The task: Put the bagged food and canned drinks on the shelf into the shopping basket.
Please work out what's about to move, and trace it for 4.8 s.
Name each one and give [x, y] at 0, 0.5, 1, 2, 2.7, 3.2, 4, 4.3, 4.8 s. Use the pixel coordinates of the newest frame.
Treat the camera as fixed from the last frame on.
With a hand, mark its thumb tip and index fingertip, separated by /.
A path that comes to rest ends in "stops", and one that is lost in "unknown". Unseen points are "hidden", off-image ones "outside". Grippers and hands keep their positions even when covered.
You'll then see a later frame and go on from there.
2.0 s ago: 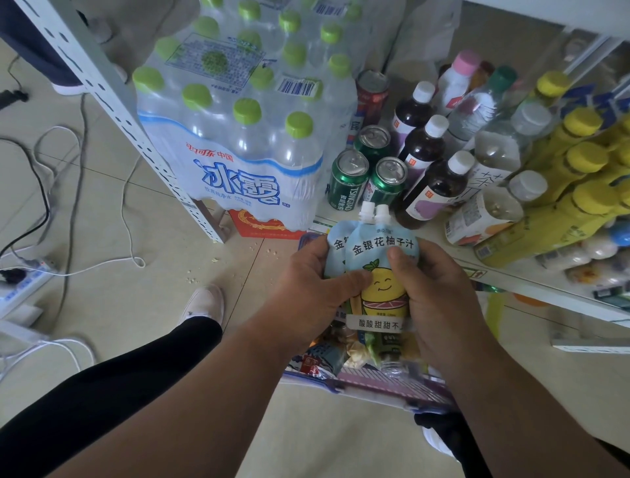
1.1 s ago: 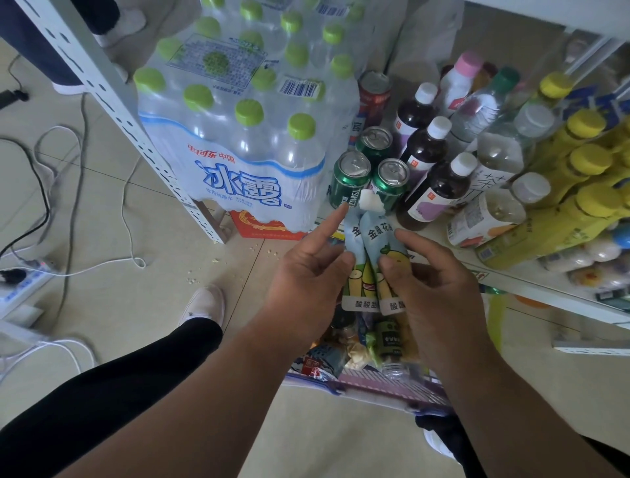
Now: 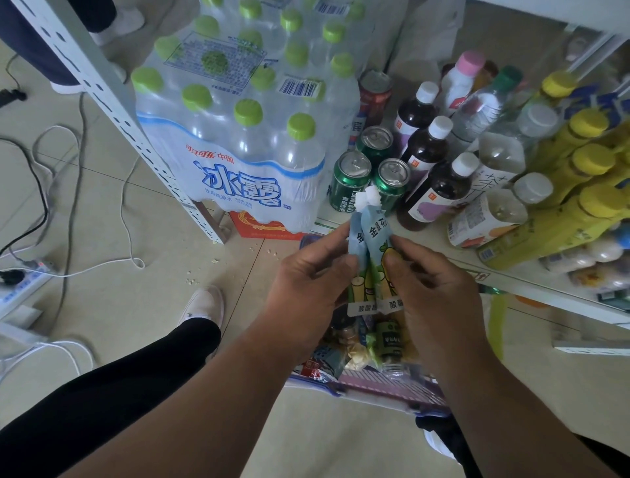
blue spouted juice pouch: [357, 264] [379, 268] outside hidden hidden outside hidden hidden hidden
blue spouted juice pouch: [381, 256] [399, 266] outside hidden hidden outside hidden hidden hidden
left hand: [348, 261]/[363, 227] [374, 271]/[370, 219] outside unknown
right hand: [391, 257]/[392, 235] [408, 266]/[405, 236] outside unknown

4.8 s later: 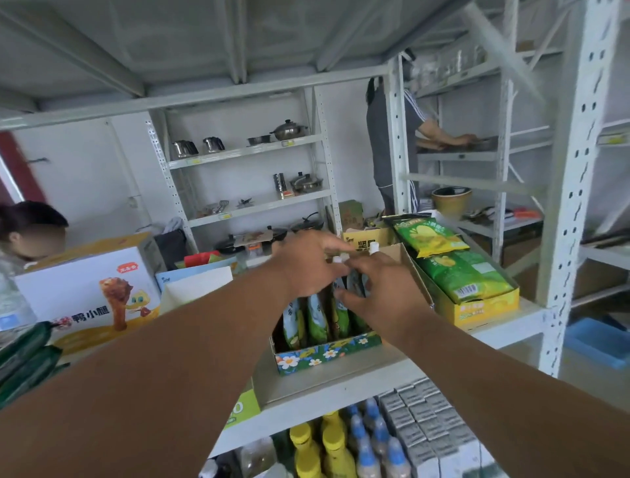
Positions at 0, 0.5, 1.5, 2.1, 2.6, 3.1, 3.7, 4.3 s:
left hand: [354, 265]/[359, 247] [341, 246]/[349, 245] outside unknown
right hand: [339, 288]/[345, 258] [335, 279]/[348, 251] outside unknown

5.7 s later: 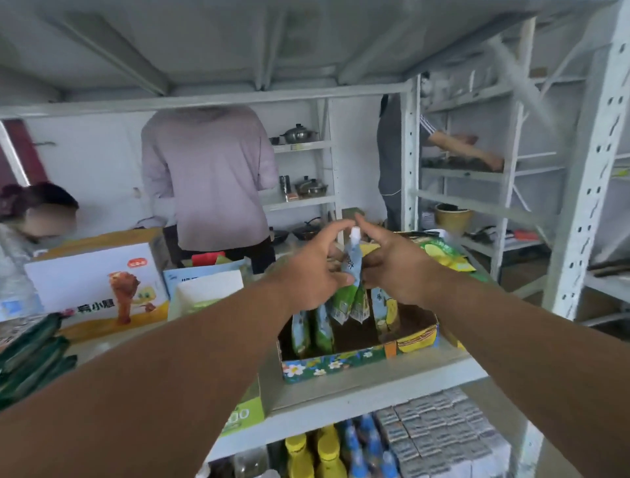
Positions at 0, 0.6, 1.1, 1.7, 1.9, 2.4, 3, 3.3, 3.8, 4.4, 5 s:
blue spouted juice pouch: [344, 281] [343, 317] stops
blue spouted juice pouch: [358, 279] [360, 313] stops
blue spouted juice pouch: [384, 309] [384, 309] [385, 303] [379, 280] [304, 355] hidden hidden hidden hidden hidden [366, 369]
left hand: [353, 275]/[359, 221] [343, 290]/[349, 266] [372, 271]/[373, 255] [373, 281]/[378, 268] [309, 332]/[321, 310] unknown
right hand: [359, 277]/[356, 211] [364, 288]/[349, 275] [385, 270]/[373, 264] [380, 213]/[368, 200] [314, 237]/[296, 185] unknown

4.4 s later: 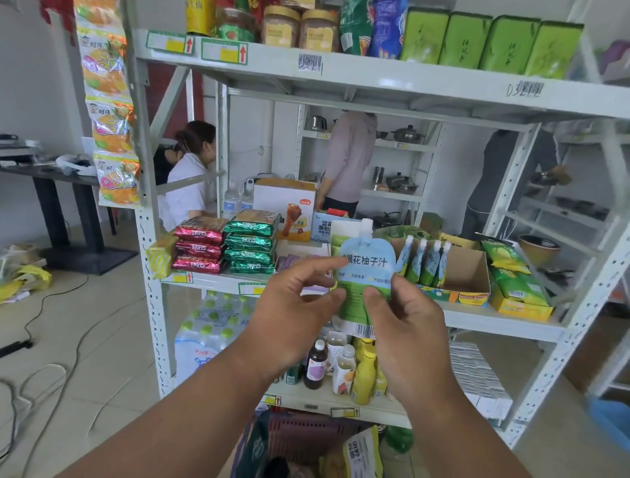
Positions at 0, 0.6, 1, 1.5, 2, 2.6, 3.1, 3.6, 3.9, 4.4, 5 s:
blue spouted juice pouch: [365, 281] [452, 275] [480, 253] [454, 273] [460, 269] stops
green and yellow candy bag: [504, 255] [504, 255] [504, 255] [504, 255] [504, 255] [504, 255] [505, 254] [515, 254] [531, 242] [451, 225] [309, 259]
green and yellow candy bag: [520, 287] [520, 287] [520, 287] [520, 287] [520, 287] [520, 287] [516, 279] [521, 284] [530, 275] [469, 271] [349, 312]
left hand: [340, 291]/[345, 258] [443, 286]/[450, 259] [476, 260]/[482, 236] [448, 263]/[454, 249] [436, 258]/[438, 242] [495, 273]/[505, 257] [504, 283]/[506, 262] [518, 265]/[525, 252] [534, 234]/[527, 219] [447, 232]/[453, 204] [294, 276]/[293, 242]
right hand: [369, 287]/[360, 278] [458, 280]/[456, 269] [490, 254]/[483, 249] [464, 275]/[464, 274] [475, 261]/[483, 249] [506, 284]/[519, 260] [506, 280]/[501, 267] [529, 279]/[525, 266] [541, 271]/[539, 253] [470, 273]/[465, 247] [357, 312]/[348, 293]

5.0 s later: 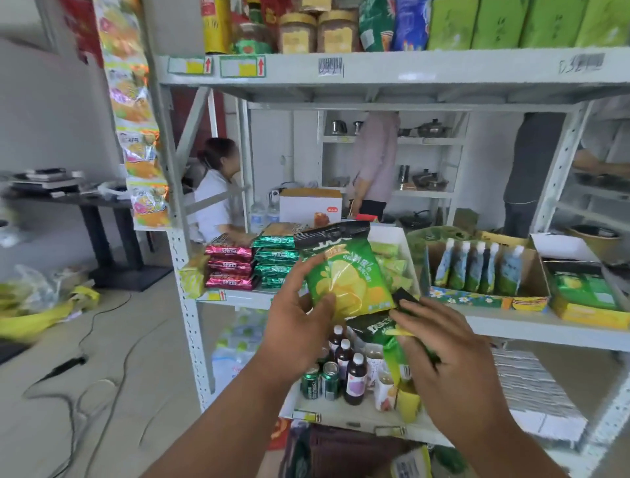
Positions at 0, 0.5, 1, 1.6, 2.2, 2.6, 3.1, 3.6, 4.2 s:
green and yellow candy bag: [345, 275] [339, 312] [330, 352] [323, 379] [327, 386] [322, 379] [303, 382] [311, 382] [365, 287]
green and yellow candy bag: [396, 335] [375, 328] [374, 367] [369, 392] [356, 383] [367, 384] [357, 389] [350, 391] [396, 293]
left hand: [330, 296]/[327, 259] [341, 326]/[335, 292] [346, 395]/[330, 331] [359, 426]/[337, 356] [364, 445]/[334, 364] [314, 402]/[314, 361] [335, 411]/[316, 366] [334, 408]/[325, 363] [387, 323]/[379, 270]
right hand: [405, 334]/[393, 312] [386, 331]/[384, 302] [381, 353]/[396, 313] [369, 382]/[388, 334] [344, 398]/[368, 360] [378, 383]/[375, 351] [384, 387]/[390, 350] [367, 394]/[380, 346] [407, 301]/[425, 264]

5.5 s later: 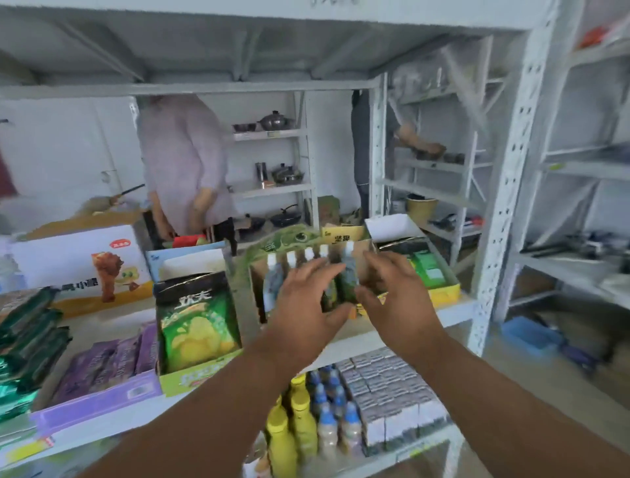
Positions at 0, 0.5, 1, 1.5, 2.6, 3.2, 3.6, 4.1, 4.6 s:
green and yellow candy bag: [423, 264] [423, 264] [409, 273] [416, 252] outside outside outside outside outside
left hand: [349, 303]/[343, 264] [413, 248]/[419, 227] [406, 254]/[403, 242] [406, 227]/[411, 223] unknown
right hand: [359, 291]/[361, 256] [425, 264]/[423, 232] [415, 265]/[420, 232] [419, 244]/[442, 200] outside outside outside unknown

